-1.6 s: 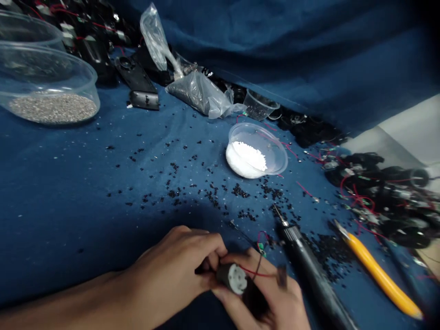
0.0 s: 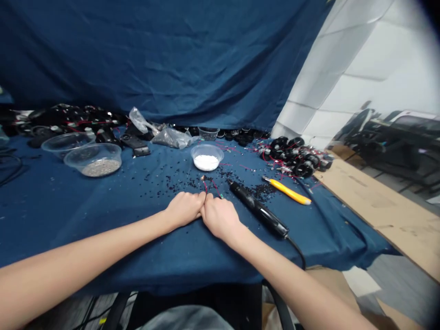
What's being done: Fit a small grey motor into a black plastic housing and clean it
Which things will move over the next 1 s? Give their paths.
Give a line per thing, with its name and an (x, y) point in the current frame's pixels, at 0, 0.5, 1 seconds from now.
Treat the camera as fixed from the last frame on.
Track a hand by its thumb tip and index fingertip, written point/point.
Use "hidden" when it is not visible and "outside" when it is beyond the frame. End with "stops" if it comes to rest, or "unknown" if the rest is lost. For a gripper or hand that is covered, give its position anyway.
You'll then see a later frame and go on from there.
left hand: (202, 207)/(200, 201) (199, 203)/(198, 199) (211, 203)/(204, 198)

